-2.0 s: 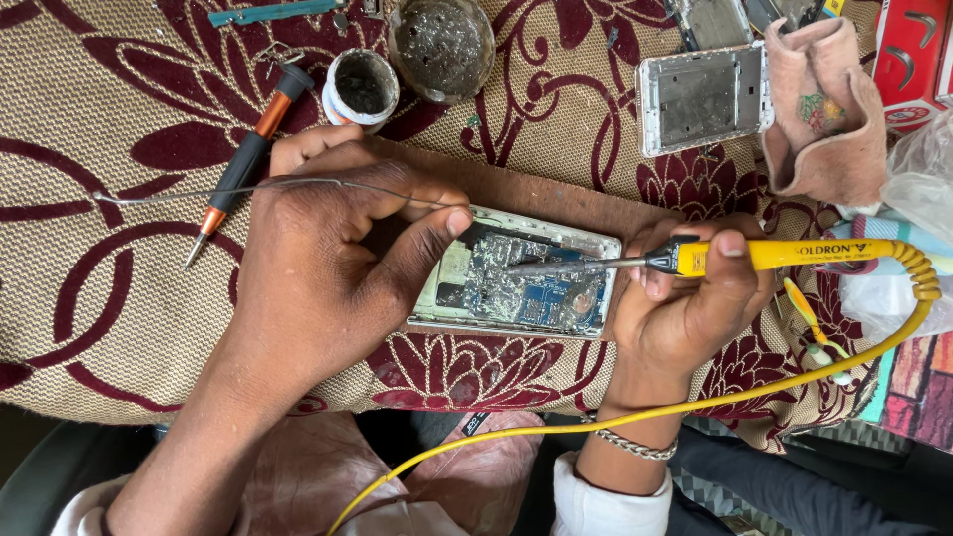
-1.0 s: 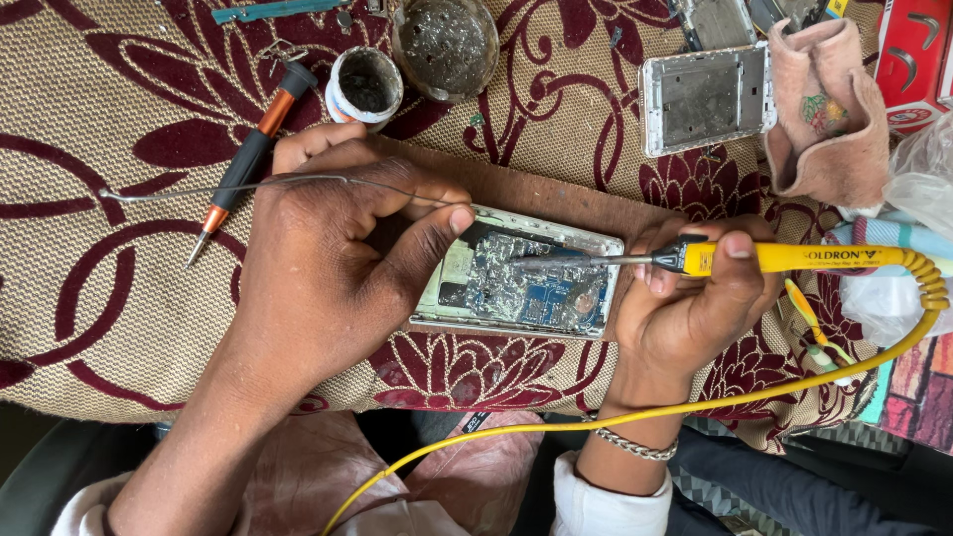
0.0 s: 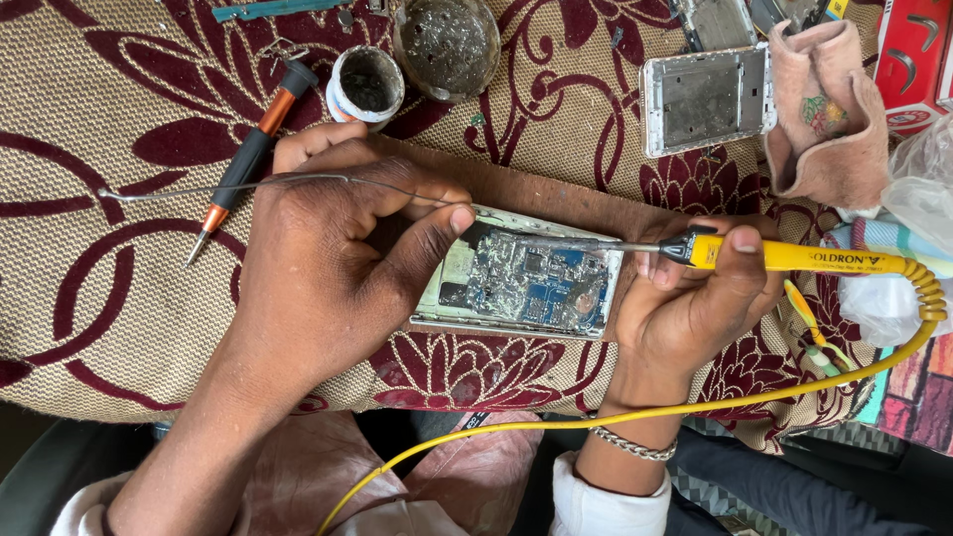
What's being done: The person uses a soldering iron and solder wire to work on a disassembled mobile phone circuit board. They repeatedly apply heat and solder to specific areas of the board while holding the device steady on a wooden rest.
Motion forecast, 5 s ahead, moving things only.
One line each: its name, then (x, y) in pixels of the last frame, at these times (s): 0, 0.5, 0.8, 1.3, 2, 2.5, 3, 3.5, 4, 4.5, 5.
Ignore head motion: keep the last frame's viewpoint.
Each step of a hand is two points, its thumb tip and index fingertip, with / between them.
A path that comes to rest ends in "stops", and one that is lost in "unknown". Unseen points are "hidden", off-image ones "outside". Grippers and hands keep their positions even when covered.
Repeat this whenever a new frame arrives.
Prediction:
yellow soldering iron: (706, 252) (704, 254) (704, 256) (702, 260) (708, 254) (700, 259) (696, 267) (697, 263) (697, 268) stops
right hand: (753, 237)/(709, 245) (749, 240)/(705, 250) (747, 239)/(701, 255) (744, 242)/(702, 264) (752, 243)/(697, 254) (743, 242)/(699, 264) (738, 246)/(699, 266) (742, 244)/(698, 267) (742, 250)/(703, 267) (736, 250)/(701, 271) (745, 254)/(709, 272)

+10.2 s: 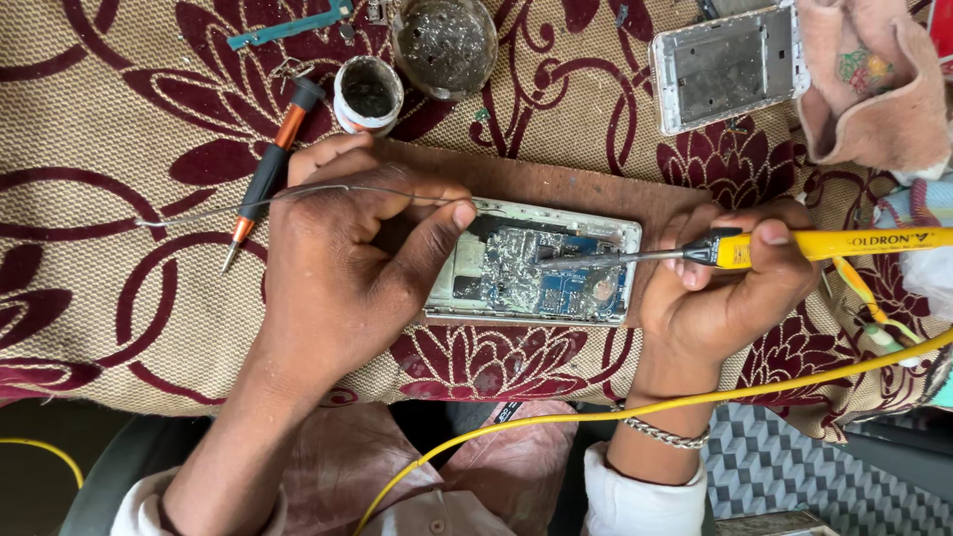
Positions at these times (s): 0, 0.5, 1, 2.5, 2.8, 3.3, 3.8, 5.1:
right hand: (787, 234)/(757, 241) (785, 235)/(754, 245) (766, 226)/(737, 250) (768, 224)/(737, 242) (772, 228)/(747, 243) (782, 238)/(754, 246) (783, 241)/(756, 248) (789, 241)/(760, 247)

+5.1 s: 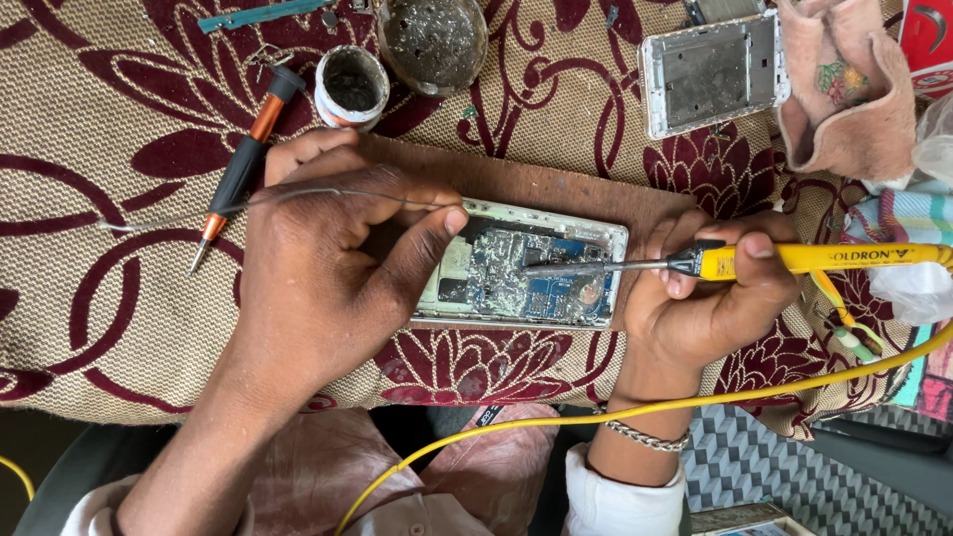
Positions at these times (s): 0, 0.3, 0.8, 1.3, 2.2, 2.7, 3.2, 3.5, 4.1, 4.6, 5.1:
thin silver solder wire: (283, 195) (304, 245) (342, 272) (323, 289) (356, 291) (351, 277) (351, 266) stops
left hand: (457, 220)/(453, 212) (475, 236)/(464, 221) (478, 294)/(490, 280) (483, 277)/(479, 249) (488, 282)/(484, 264) (480, 281)/(480, 268) (475, 275)/(480, 263) stops
right hand: (772, 247)/(743, 253) (776, 246)/(730, 257) (774, 246)/(745, 255) (776, 244)/(745, 252) (775, 240)/(733, 251) (773, 240)/(735, 251) (773, 238)/(728, 248) (770, 236)/(731, 247) (761, 231)/(726, 248) stops

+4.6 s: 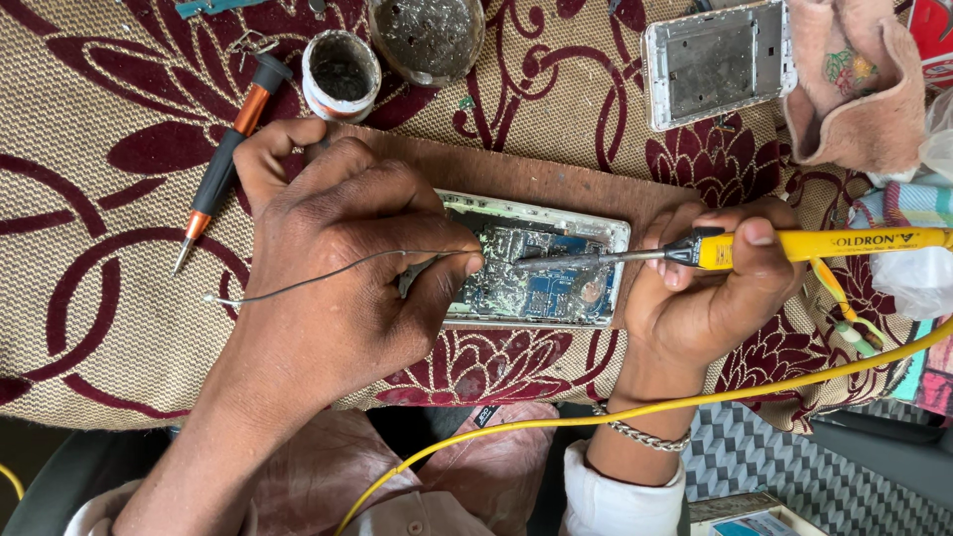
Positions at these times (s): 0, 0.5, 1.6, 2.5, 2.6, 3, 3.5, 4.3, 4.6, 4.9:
thin silver solder wire: (343, 270) (345, 270) (349, 243) (323, 234) (322, 234) (322, 237) (325, 249) stops
left hand: (467, 274)/(473, 262) (469, 276)/(475, 260) (467, 276)/(471, 252) (468, 258)/(463, 238) (463, 259)/(463, 239) (463, 259)/(462, 244) stops
right hand: (766, 228)/(731, 245) (766, 225)/(727, 243) (765, 221)/(726, 246) (766, 228)/(726, 244) (770, 233)/(741, 242) (784, 243)/(752, 242) (786, 239)/(748, 242) (767, 224)/(722, 244) stops

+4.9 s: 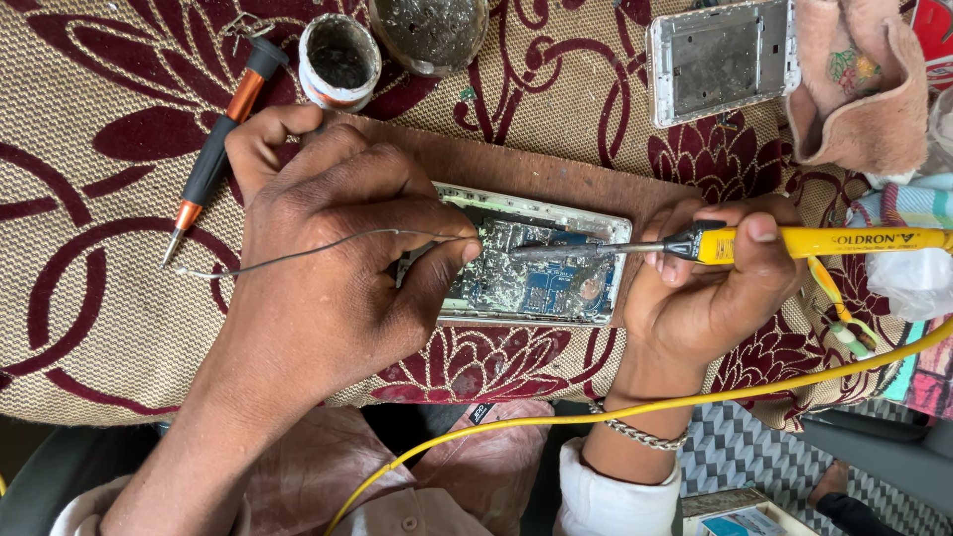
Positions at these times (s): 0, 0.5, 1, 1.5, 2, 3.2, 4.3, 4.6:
left hand: (471, 261)/(469, 242) (470, 259)/(468, 240) (470, 259)/(470, 240) (471, 252)/(472, 237) (470, 248)/(474, 237) (474, 247)/(475, 232) stops

